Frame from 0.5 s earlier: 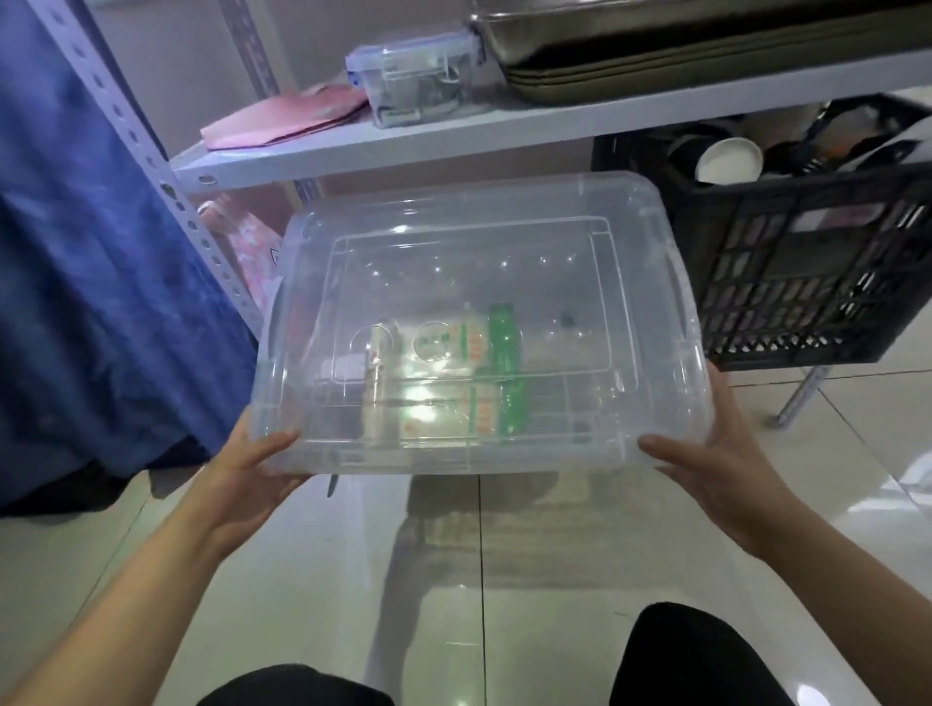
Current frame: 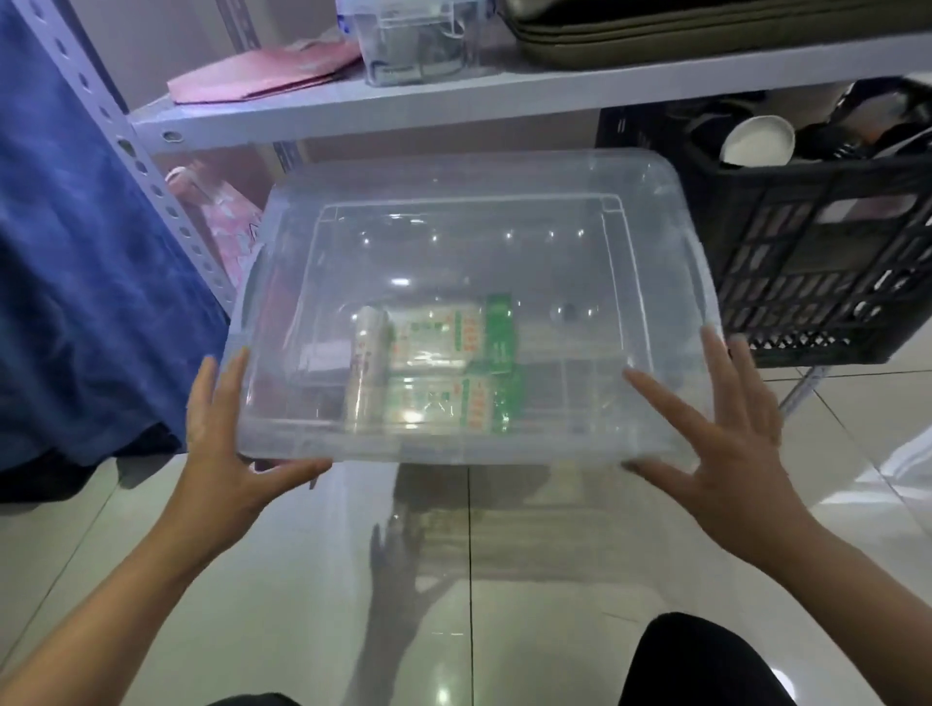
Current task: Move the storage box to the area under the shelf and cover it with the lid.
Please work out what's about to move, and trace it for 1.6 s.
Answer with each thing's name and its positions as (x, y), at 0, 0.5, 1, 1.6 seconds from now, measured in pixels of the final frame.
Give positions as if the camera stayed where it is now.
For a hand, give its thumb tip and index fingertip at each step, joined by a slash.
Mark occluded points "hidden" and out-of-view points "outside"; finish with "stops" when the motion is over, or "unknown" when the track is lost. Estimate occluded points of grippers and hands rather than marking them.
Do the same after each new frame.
clear plastic storage box with lid: (473, 313) (473, 256) (460, 235) (456, 222)
left hand: (329, 462)/(251, 348) (345, 340)/(331, 286) (401, 281)/(380, 209) (412, 267)/(390, 192)
right hand: (622, 459)/(638, 368) (527, 360)/(542, 282) (510, 295)/(522, 206) (501, 263)/(513, 176)

